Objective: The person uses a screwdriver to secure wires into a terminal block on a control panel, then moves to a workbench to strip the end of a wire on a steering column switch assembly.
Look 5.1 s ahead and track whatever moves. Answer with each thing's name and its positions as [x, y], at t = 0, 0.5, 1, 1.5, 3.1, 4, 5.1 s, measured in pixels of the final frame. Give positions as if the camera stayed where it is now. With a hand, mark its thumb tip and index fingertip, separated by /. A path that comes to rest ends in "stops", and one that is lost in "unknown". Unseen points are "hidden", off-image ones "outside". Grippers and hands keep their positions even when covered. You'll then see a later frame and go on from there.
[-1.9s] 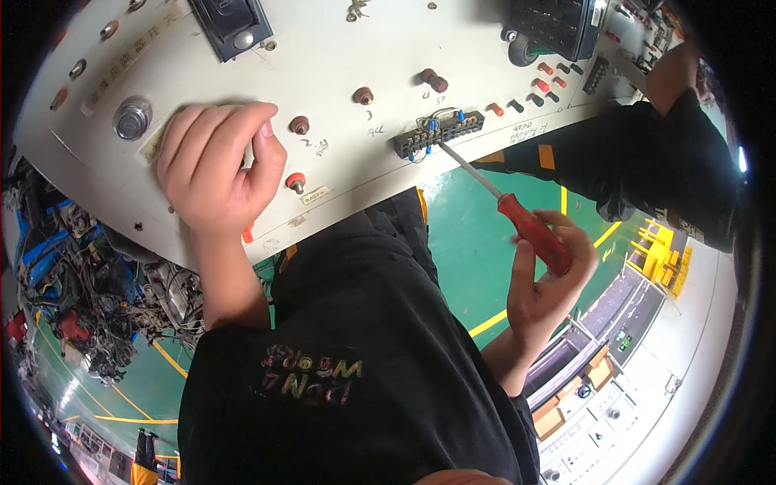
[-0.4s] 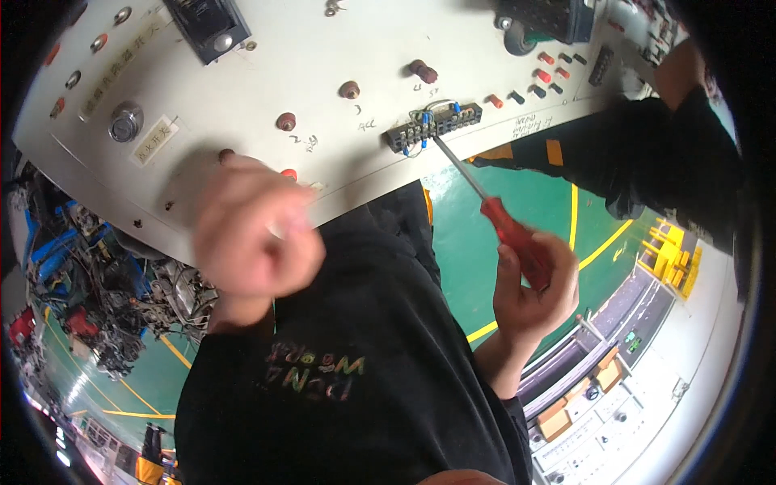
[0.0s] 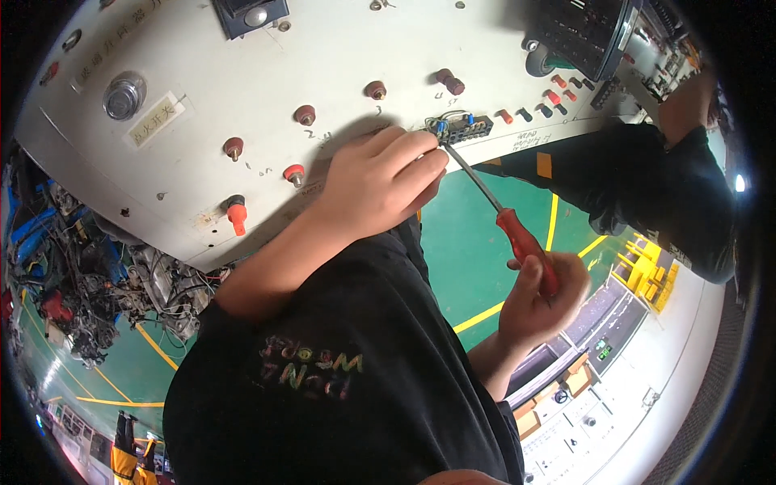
left hand: [426, 171]/[436, 160] [433, 204]/[440, 196] [516, 262]/[536, 251] [509, 244]/[530, 233] [521, 245]/[539, 239] [502, 239]/[524, 232] [524, 245]/[543, 240]
right hand: [522, 253]/[556, 251] [535, 255]/[564, 241] [522, 261]/[542, 254] [529, 263]/[554, 258] [543, 260]/[542, 259] [511, 262]/[531, 256] [526, 270]/[543, 257]

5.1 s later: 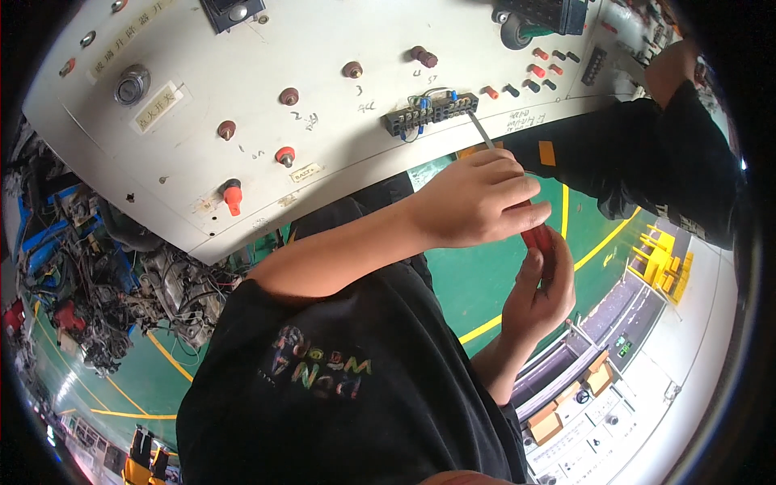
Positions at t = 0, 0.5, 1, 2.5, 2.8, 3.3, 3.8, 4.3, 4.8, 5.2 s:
red-handled screwdriver: [518, 194] [509, 184] [508, 185] [525, 168] [520, 169] [522, 168] [519, 164] [523, 171] [516, 179] [508, 179]
left hand: [524, 217]/[543, 209] [512, 202]/[531, 193] [512, 202]/[532, 193] [527, 185]/[550, 168] [526, 186]/[550, 170] stops
right hand: [530, 244]/[546, 230] [526, 229]/[539, 212] [523, 230]/[540, 212] [546, 216]/[572, 192] [557, 216]/[568, 196] [563, 217]/[579, 196] [561, 213]/[567, 195] [563, 214]/[581, 190] [567, 211]/[574, 195] [526, 217]/[534, 201]

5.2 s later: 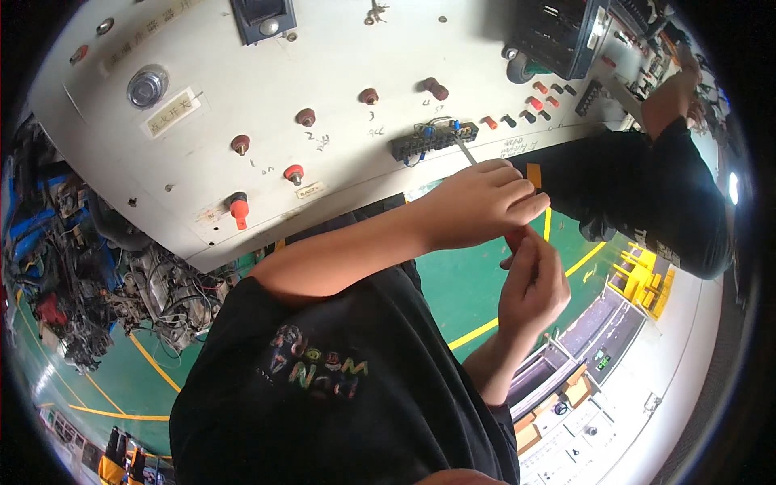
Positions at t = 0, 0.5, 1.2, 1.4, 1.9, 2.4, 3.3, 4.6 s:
red-handled screwdriver: [500, 206] [503, 204] [508, 221] [502, 217] [499, 210] stops
left hand: [515, 217]/[543, 201] [514, 213]/[538, 199] [516, 245]/[546, 239] [507, 240]/[537, 234] [506, 233]/[532, 230] [505, 233]/[530, 230] [505, 229]/[529, 206] [497, 216]/[522, 197]
right hand: [514, 242]/[523, 227] [507, 242]/[532, 225] [518, 261]/[538, 248] [511, 255]/[530, 241] [509, 249]/[527, 236] [506, 250]/[528, 234] [520, 247]/[531, 221] [509, 235]/[534, 232]

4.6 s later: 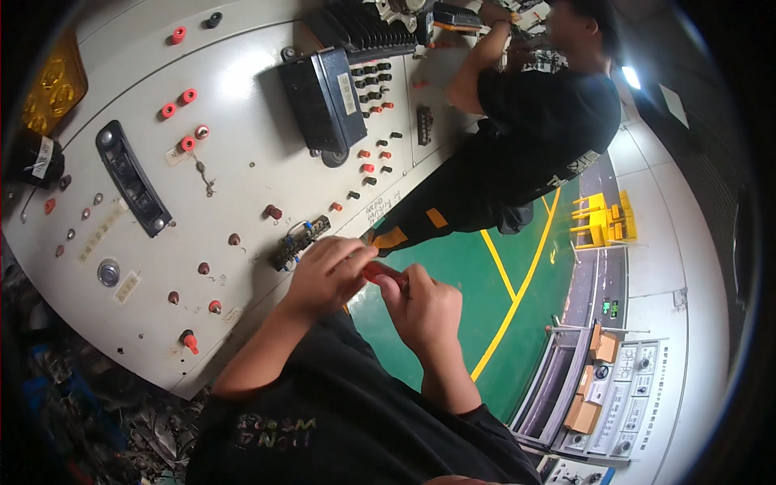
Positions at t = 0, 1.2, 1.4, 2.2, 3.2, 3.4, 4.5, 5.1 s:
red-handled screwdriver: [364, 266] [360, 276] [377, 263] [376, 258] [382, 246] [379, 245] [369, 257] [366, 259]
left hand: [370, 273]/[374, 250] [367, 272]/[383, 256] [386, 277]/[394, 264] [382, 266]/[396, 250] [300, 416]/[268, 421] [321, 436]/[284, 433] [164, 301]/[127, 271] [128, 292]/[97, 280]
right hand: [382, 283]/[402, 268] [384, 303]/[393, 285] [406, 285]/[418, 285] [410, 278]/[417, 265] [416, 257]/[419, 239] [411, 251]/[416, 232] [397, 279]/[400, 248] [395, 276]/[396, 254]

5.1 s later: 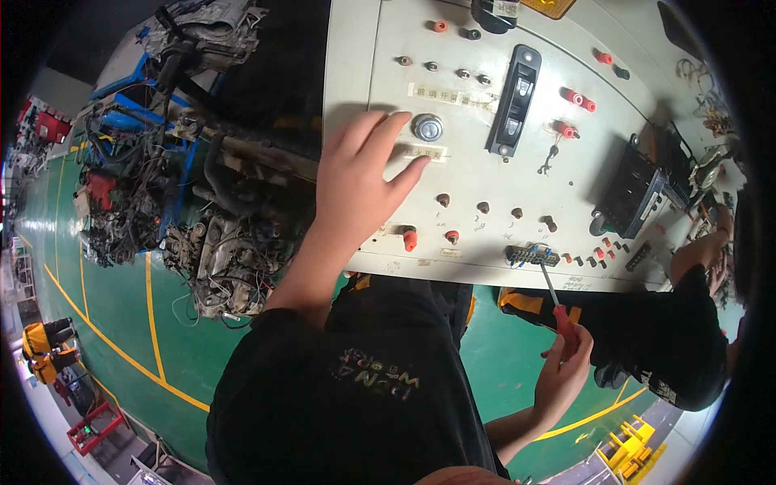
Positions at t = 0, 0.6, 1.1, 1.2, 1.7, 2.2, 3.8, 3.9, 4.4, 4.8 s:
left hand: [414, 156]/[406, 118] [428, 150]/[421, 131] [453, 193]/[453, 163] [502, 295]/[524, 262] [544, 317]/[566, 309] [564, 330]/[581, 320] [567, 327]/[576, 323] [567, 328]/[577, 324] [558, 329]/[568, 323] [555, 327]/[568, 320]
right hand: [564, 339]/[576, 326] [570, 336]/[580, 332] [553, 330]/[565, 338] [561, 331]/[570, 333] [559, 346]/[579, 337] [573, 350]/[582, 346] [571, 347]/[585, 340] [573, 347]/[585, 341] [560, 344]/[567, 350] [559, 343]/[573, 338]

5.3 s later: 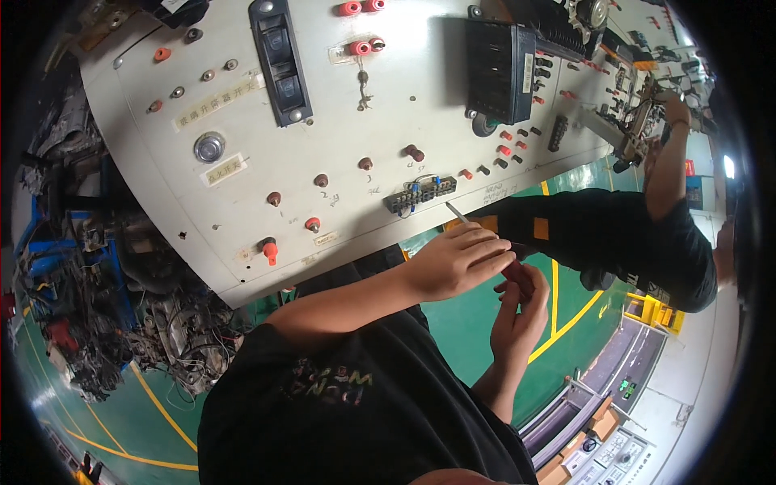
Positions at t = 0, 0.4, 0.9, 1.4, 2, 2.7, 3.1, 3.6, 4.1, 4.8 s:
red-handled screwdriver: [492, 250] [487, 239] [486, 239] [486, 240] [479, 241] [478, 239] [481, 238] [490, 244] [492, 231] [485, 238]
left hand: [491, 268]/[509, 254] [486, 260]/[505, 244] [487, 261]/[504, 245] [487, 261]/[504, 247] [478, 255]/[497, 241] [481, 250]/[500, 238] [481, 245]/[501, 232] [492, 255]/[517, 239] [495, 244]/[505, 234] [476, 253]/[496, 234]
right hand: [512, 282]/[523, 265] [504, 278]/[517, 258] [505, 277]/[517, 258] [506, 279]/[516, 259] [493, 272]/[510, 258] [490, 259]/[511, 264] [484, 265]/[503, 255] [510, 268]/[520, 261] [528, 246]/[525, 246] [501, 264]/[511, 253]

